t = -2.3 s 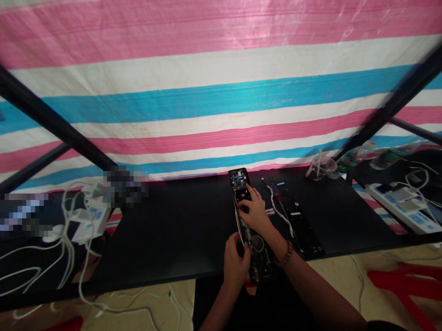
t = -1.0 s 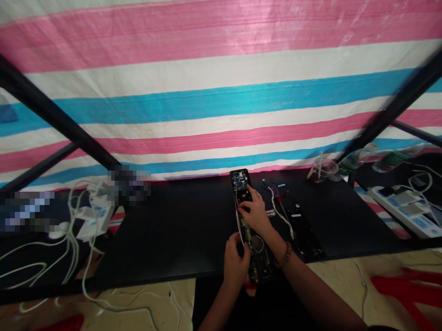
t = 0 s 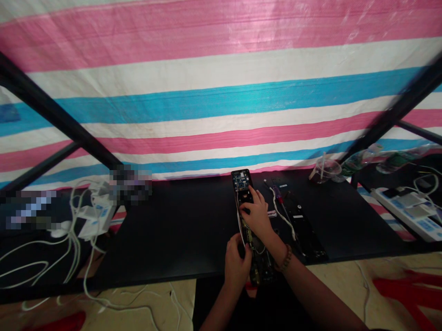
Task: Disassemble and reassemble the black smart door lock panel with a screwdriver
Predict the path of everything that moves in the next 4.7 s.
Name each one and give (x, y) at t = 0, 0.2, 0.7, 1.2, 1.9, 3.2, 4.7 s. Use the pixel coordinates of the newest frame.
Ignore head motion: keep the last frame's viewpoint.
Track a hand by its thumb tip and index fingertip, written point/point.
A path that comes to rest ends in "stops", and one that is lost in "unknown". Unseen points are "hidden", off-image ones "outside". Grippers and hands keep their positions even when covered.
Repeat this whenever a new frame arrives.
right hand: (243, 210)/(239, 211) (243, 210)/(239, 211) (243, 211)/(241, 212) (244, 211)/(241, 212) (244, 210)/(241, 211) (244, 209)/(241, 210) (243, 202)/(238, 193)

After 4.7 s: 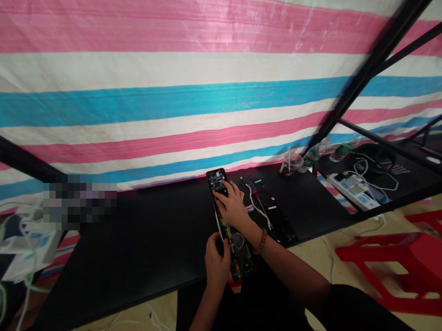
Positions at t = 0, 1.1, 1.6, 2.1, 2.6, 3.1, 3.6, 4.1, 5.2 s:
white connector cable: (258, 209) (258, 209) (258, 209) (258, 209) (258, 209) (258, 209) (258, 209) (259, 209) (261, 218)
left hand: (225, 241)/(221, 235) (223, 224)/(223, 225) (222, 219)/(224, 221) (222, 209)/(221, 202) (223, 209)/(222, 200) (225, 221)/(216, 208) (221, 224)/(218, 211) (227, 239)/(215, 224) (230, 247)/(220, 231)
right hand: (221, 203)/(215, 195) (219, 201)/(212, 190) (223, 196)/(222, 187) (227, 189)/(219, 187) (217, 189)/(214, 190) (215, 191)/(213, 193) (215, 192)/(212, 192) (241, 180)/(241, 178) (230, 186)/(228, 188)

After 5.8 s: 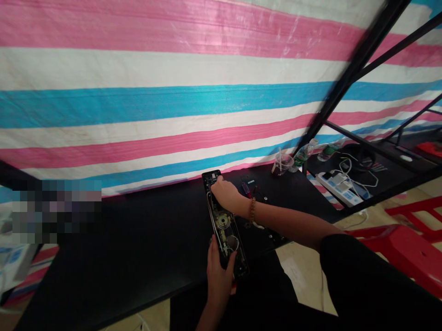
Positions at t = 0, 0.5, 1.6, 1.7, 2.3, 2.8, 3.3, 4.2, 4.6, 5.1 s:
white connector cable: (253, 222) (252, 216) (254, 220) (254, 220) (256, 222) (246, 208) stops
small brass-colored metal cover plate: hidden hidden hidden hidden hidden (215, 248) (210, 251) (209, 248) (209, 244) (226, 224)
left hand: (229, 251)/(214, 236) (229, 251)/(215, 235) (232, 252)/(216, 235) (232, 252)/(216, 236) (234, 251)/(216, 235) (212, 253)/(205, 240) (214, 249)/(212, 245) (216, 247)/(214, 237) (206, 242)/(203, 238) (225, 223)/(222, 217)
right hand: (218, 188)/(217, 190) (222, 187)/(220, 189) (222, 190)/(220, 193) (221, 190)/(220, 192) (221, 189)/(218, 191) (246, 231)/(238, 226) (237, 224)/(231, 218) (224, 222)/(217, 218) (237, 225)/(231, 218) (259, 225)/(252, 221)

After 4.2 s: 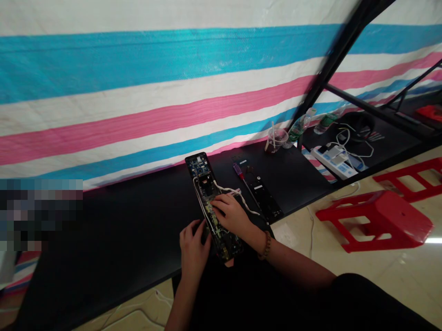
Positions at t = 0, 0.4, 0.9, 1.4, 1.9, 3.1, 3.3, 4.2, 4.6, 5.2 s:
long black metal back plate: (262, 190) (262, 190) (262, 190) (262, 190) (262, 190) (260, 189) (259, 189) (263, 186) (274, 187) (272, 179)
small brass-colored metal cover plate: (201, 233) (200, 230) (216, 210) stops
left hand: (208, 231)/(206, 221) (196, 230)/(193, 225) (214, 209)/(212, 203) (213, 209)/(212, 203) (216, 219)/(204, 204) (213, 229)/(198, 218) (215, 227)/(203, 217) (253, 227)/(255, 216) (262, 211)/(264, 211) unknown
right hand: (214, 208)/(206, 205) (227, 209)/(220, 204) (250, 208)/(243, 204) (250, 199)/(244, 195) (253, 184)/(251, 182) (273, 215)/(269, 203) (276, 215)/(271, 212) (276, 203)/(271, 194) (296, 213)/(290, 203) (317, 221)/(307, 207)

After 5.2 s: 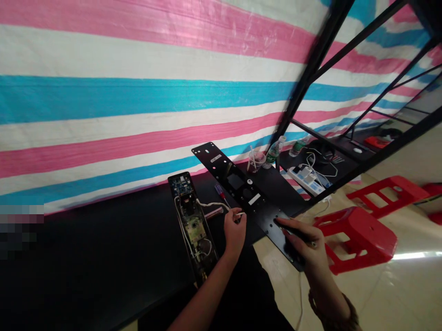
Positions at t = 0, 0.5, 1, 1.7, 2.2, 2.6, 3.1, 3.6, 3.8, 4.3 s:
long black metal back plate: (249, 196) (249, 198) (232, 213) (188, 232) (190, 227) (188, 234) (195, 231) (194, 237) stops
white connector cable: (224, 208) (224, 208) (209, 209) (168, 211) (170, 252) (180, 232) (195, 233) (198, 248) stops
right hand: (287, 234)/(279, 221) (282, 234)/(275, 223) (280, 257)/(269, 245) (241, 268)/(225, 262) (231, 257)/(221, 251) (220, 265)/(210, 256) (215, 256)/(212, 240) (208, 270)/(211, 250) (208, 273)/(211, 251) (212, 276)/(211, 249)

